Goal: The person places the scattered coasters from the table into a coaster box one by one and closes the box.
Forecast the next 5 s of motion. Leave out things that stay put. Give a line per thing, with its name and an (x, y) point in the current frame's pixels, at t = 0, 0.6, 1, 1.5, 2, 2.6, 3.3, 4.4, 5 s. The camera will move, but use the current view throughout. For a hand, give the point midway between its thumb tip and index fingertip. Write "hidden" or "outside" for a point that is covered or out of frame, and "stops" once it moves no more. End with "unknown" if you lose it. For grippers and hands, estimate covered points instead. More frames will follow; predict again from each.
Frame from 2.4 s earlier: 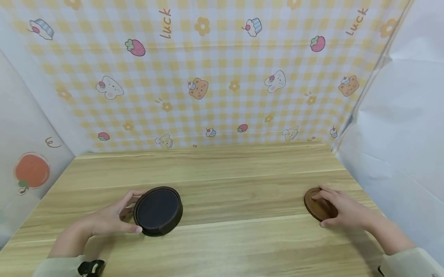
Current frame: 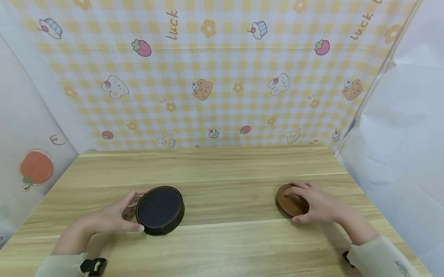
round brown wooden coaster: (292, 201) (277, 199) (266, 197) (254, 196) (242, 194) (225, 193) (189, 198) (155, 209) (154, 208)
right hand: (287, 209) (271, 209) (260, 206) (248, 204) (236, 204) (218, 203) (183, 208) (148, 219) (147, 218)

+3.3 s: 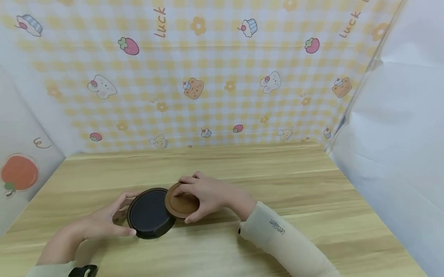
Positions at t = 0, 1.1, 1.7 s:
round brown wooden coaster: (182, 200) (147, 212) (146, 211)
right hand: (176, 210) (139, 222) (138, 222)

